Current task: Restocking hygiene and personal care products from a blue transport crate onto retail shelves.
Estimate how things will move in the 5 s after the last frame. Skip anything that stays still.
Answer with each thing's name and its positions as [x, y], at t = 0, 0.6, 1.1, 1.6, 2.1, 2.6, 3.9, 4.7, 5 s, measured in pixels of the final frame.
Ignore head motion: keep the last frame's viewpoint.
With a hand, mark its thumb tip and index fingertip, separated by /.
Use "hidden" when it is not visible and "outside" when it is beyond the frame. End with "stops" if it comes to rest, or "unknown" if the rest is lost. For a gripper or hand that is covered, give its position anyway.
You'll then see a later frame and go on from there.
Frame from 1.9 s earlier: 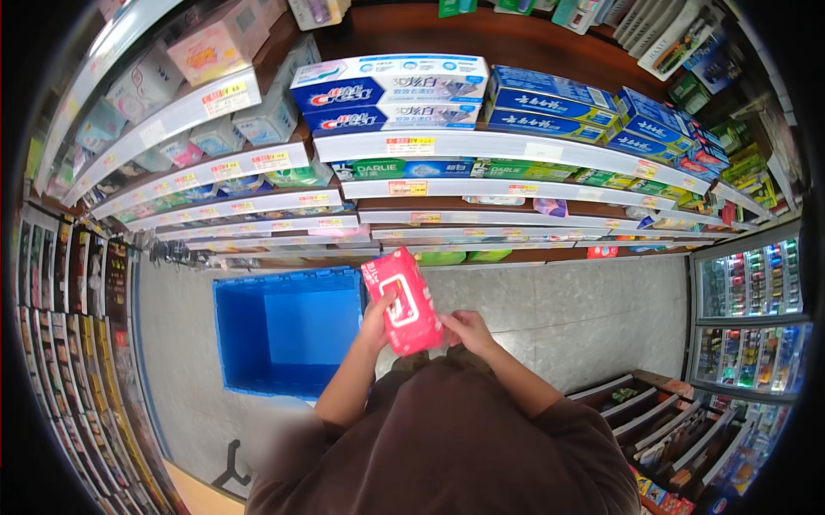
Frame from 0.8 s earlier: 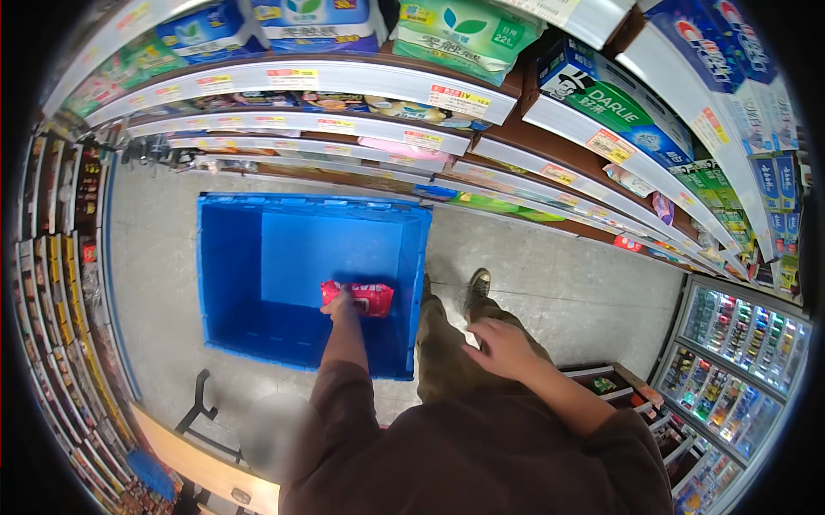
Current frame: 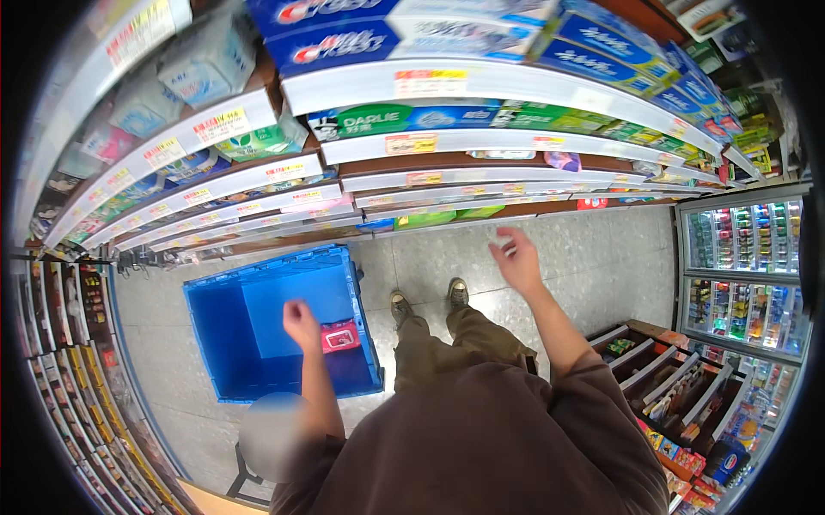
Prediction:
white wet wipes pack: [503, 154] [500, 152] [491, 190] [412, 323] [321, 314] [351, 312] hidden hidden [338, 309]
pink and purple wipes pack: [562, 161] [562, 161] [562, 161] [562, 161] [562, 161] [562, 161] hidden [553, 229] [469, 290]
left hand: [303, 301]/[307, 300] [480, 148]/[465, 147] [466, 193]/[455, 188] [407, 342]/[396, 315] [317, 325]/[308, 315] [344, 318]/[342, 304] [529, 315]/[517, 318] [514, 232]/[517, 236] [453, 280]/[457, 275]
right hand: [493, 247]/[502, 232] [509, 156]/[513, 147] [506, 185]/[505, 180] [413, 315]/[414, 311] [426, 323]/[430, 316] [467, 344]/[474, 341] [526, 148]/[558, 135] [556, 253]/[563, 243] [510, 314]/[513, 294]

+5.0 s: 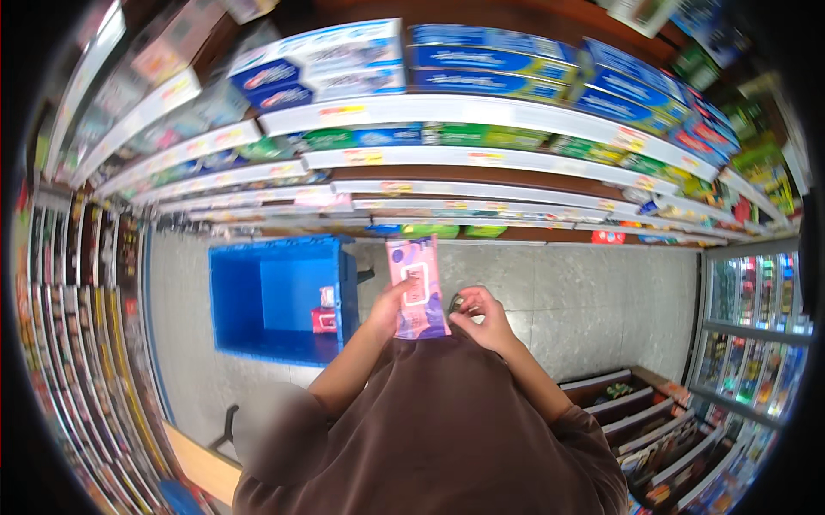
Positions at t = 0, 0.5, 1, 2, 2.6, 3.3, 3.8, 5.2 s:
pink and purple wipes pack: [416, 287] [312, 295] [328, 276] stops
small white box: hidden hidden hidden [644, 196] [640, 196] [424, 297] [314, 314] [340, 266]
left hand: [413, 279]/[421, 277] [311, 296]/[311, 298] [336, 292]/[339, 291] [462, 310]/[458, 307] [454, 311]/[450, 308] [417, 294]/[422, 290] [324, 317]/[315, 310] [347, 284]/[350, 286]
right hand: [455, 318]/[461, 300] [423, 342]/[430, 332] [434, 353]/[444, 346] [617, 200]/[641, 203] [621, 189]/[646, 199] [428, 322]/[431, 272] [416, 335]/[420, 311] [438, 359]/[448, 343]

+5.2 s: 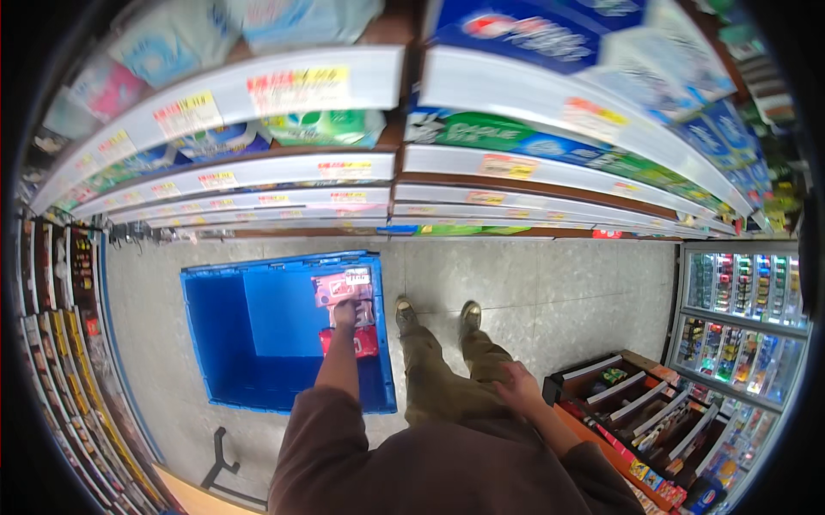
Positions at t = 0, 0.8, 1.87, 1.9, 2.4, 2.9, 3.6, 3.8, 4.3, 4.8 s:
blue plastic crate: [287, 333] [287, 333] [275, 340] [274, 338] [284, 330] [283, 328] [268, 332] stops
left hand: [355, 296]/[357, 297] [454, 403]/[446, 400] [292, 440]/[287, 430] [290, 438]/[285, 429] [231, 421]/[228, 411] [197, 382]/[195, 368] [146, 358]/[148, 351] [140, 351]/[142, 343] [138, 349]/[139, 341] [129, 327]/[131, 318]
right hand: [497, 384]/[504, 365] [484, 359]/[485, 344] [346, 408]/[345, 389] [343, 407]/[342, 388] [294, 392]/[301, 379] [296, 394]/[304, 382] [178, 347]/[176, 328] [110, 278]/[95, 255] [86, 198]/[81, 176] [90, 190]/[88, 183]

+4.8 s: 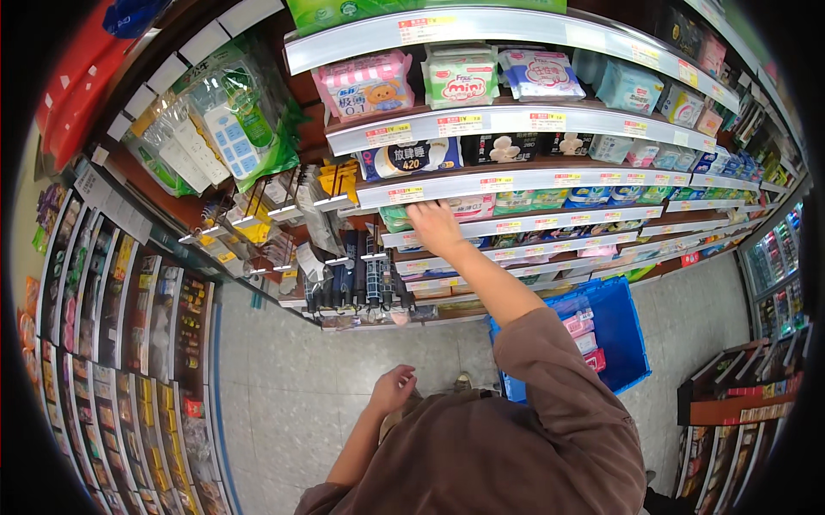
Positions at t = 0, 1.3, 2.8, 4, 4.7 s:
green and white pad pack: [402, 216] [550, 361] [517, 377] stops
pink pad pack: [472, 207] [472, 207] [462, 209] [448, 212] [421, 215]
left hand: [414, 379]/[412, 370] [468, 376]/[465, 360] [419, 377]/[413, 363] [415, 364]/[411, 350] [392, 294]/[373, 264]
right hand: [418, 219]/[414, 212] [541, 372]/[567, 352] [470, 219]/[476, 190] [434, 211]/[464, 200] [424, 216]/[449, 203]

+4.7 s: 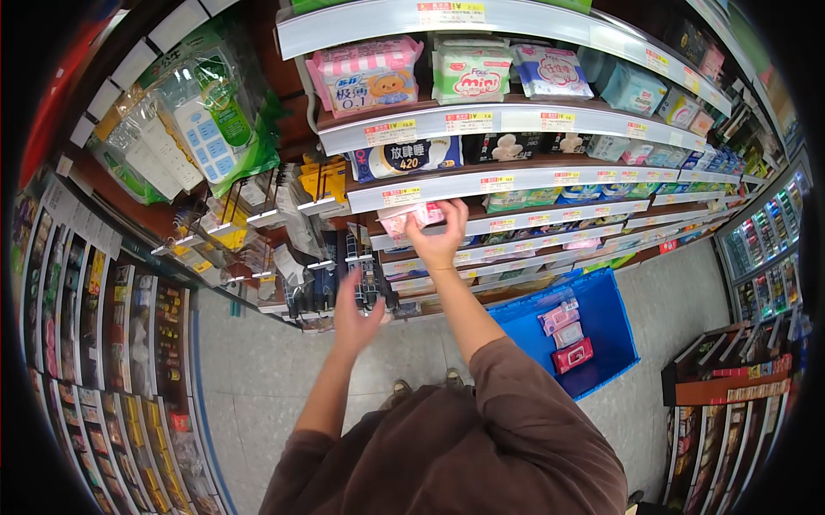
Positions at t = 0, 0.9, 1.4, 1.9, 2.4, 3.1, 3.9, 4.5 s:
pink pad pack: [411, 216] [392, 335] [528, 369] [512, 384] [514, 377] stops
pale green pad pack: [505, 201] [505, 201] [505, 201] [505, 201] [505, 201] [493, 201] [512, 390] [515, 388]
left hand: [383, 301]/[360, 270] [396, 361]/[369, 334] [459, 395]/[451, 374] [426, 416]/[410, 401] [429, 394]/[419, 376] [412, 383]/[403, 367] [420, 403]/[412, 391] [425, 392]/[416, 377]
right hand: [413, 217]/[439, 203] [398, 375]/[424, 312] [516, 380]/[545, 371] [502, 388]/[527, 380] [510, 240]/[541, 223] [475, 200]/[509, 189] [504, 402]/[526, 387] [529, 240]/[559, 227]

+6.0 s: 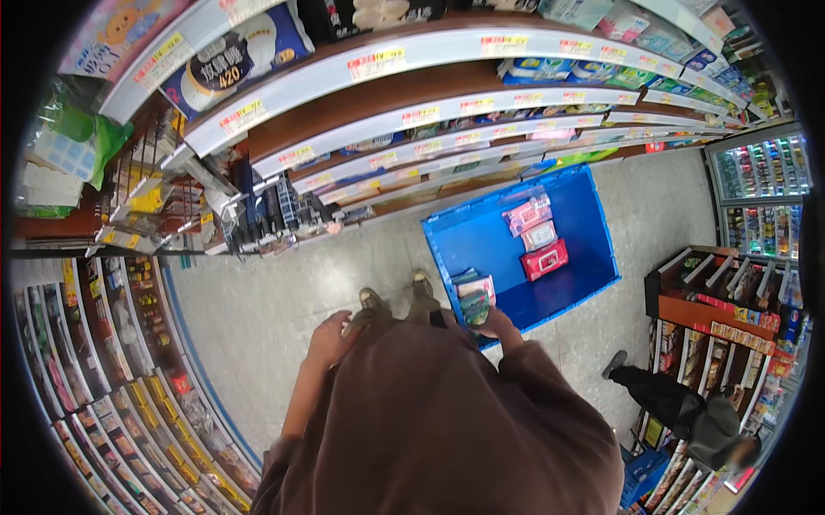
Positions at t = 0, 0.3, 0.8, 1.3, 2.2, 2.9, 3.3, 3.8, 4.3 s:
blue pad pack: [535, 70] [535, 70] [540, 68] [503, 77] [492, 257] [463, 263] stops
dark blue and white pad pack: [592, 72] [592, 72] [592, 72] [592, 72] [592, 72] [592, 72] [592, 72] [592, 72] [510, 235]
left hand: [361, 331]/[351, 315] [354, 326]/[344, 310] [361, 322]/[350, 306] [358, 317]/[349, 300] [373, 324]/[370, 312] [363, 348]/[356, 335] [368, 327]/[360, 308] [357, 336]/[347, 320] [366, 340]/[357, 327]
right hand: [470, 328]/[490, 310] [485, 271]/[507, 262] [504, 70]/[580, 68] [485, 86]/[534, 57] [481, 275]/[523, 253] [462, 255]/[481, 238] [580, 91]/[621, 96] [570, 62]/[616, 64] [498, 244]/[528, 232]

